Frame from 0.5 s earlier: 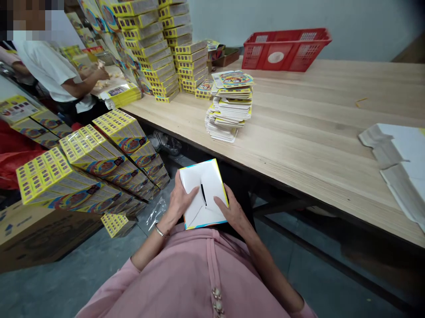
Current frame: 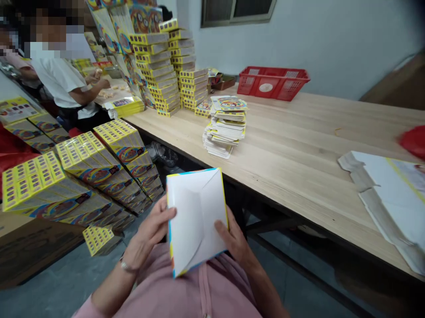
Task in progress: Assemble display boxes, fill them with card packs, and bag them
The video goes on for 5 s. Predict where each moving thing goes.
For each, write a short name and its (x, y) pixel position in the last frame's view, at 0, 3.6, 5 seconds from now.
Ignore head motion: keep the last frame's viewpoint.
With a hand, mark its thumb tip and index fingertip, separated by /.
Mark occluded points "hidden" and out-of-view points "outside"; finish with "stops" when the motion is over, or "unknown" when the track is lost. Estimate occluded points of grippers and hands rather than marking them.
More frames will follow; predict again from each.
cardboard display box: (197, 219) hidden (285, 161)
stack of yellow card packs: (152, 51) (153, 62) (169, 125)
left hand: (181, 211)/(183, 195) (123, 48)/(148, 55) (137, 110)/(155, 117)
right hand: (216, 218)/(217, 199) (163, 40)/(155, 53) unknown

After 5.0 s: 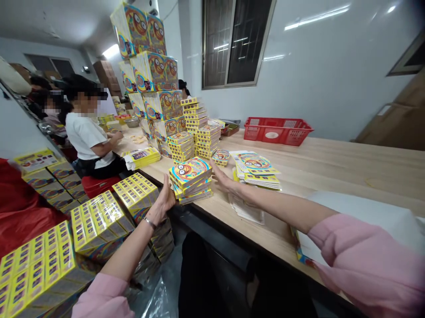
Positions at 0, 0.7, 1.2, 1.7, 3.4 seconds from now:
stack of yellow card packs: (191, 178) (191, 177) (212, 209) outside outside

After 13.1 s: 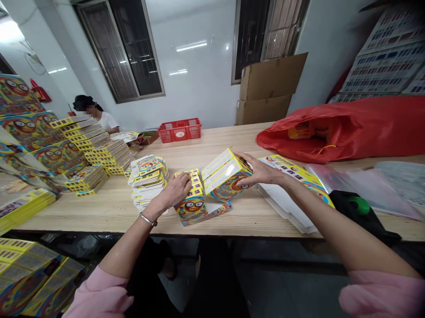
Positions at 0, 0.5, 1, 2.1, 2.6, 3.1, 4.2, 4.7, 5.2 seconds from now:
stack of yellow card packs: (226, 175) (216, 170) (215, 184) (211, 175) stops
yellow card pack: (127, 172) (127, 172) (127, 172) (127, 172) (120, 166) (97, 149) (232, 185) (225, 186) (220, 188)
left hand: (190, 182)/(191, 188) (192, 181)/(192, 186) (193, 181)/(194, 184) (115, 180)/(115, 183) unknown
right hand: (236, 184)/(229, 151) (221, 181)/(205, 151) (215, 194)/(199, 166) unknown

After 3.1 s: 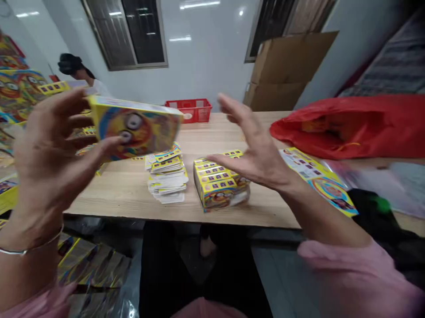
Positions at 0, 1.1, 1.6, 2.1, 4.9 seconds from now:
cardboard display box: (229, 201) (229, 201) (229, 201) (229, 201) (231, 210)
stack of yellow card packs: (236, 170) (236, 170) (236, 170) (236, 170) (251, 179)
yellow card pack: (136, 129) (265, 178) (259, 179) (255, 181) (254, 197)
left hand: (127, 153)/(85, 100) (226, 181)/(225, 169) (226, 181)/(226, 170) (226, 180)/(224, 168) (206, 183)/(211, 182)
right hand: (210, 160)/(212, 109) (266, 181)/(267, 172) (255, 182)/(260, 171) (255, 179)/(261, 153) (264, 183)/(244, 179)

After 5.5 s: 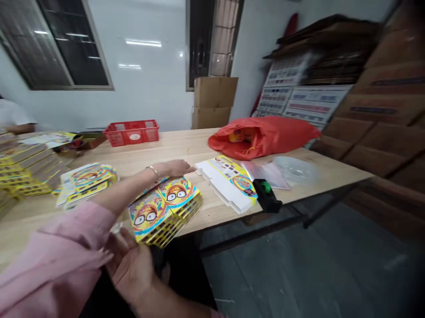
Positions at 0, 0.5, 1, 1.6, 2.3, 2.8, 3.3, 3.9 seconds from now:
clear plastic bag: (267, 172) (267, 172) (261, 168) (255, 164) (195, 196) (209, 270) outside outside
left hand: (197, 173)/(192, 176) (185, 210)/(197, 193) (174, 207)/(189, 192) (174, 208)/(191, 193) (219, 199)/(195, 180) (179, 277)/(170, 246) (130, 311)/(129, 297) (121, 294)/(128, 294)
right hand: (135, 236)/(120, 238) (256, 166)/(255, 168) unknown

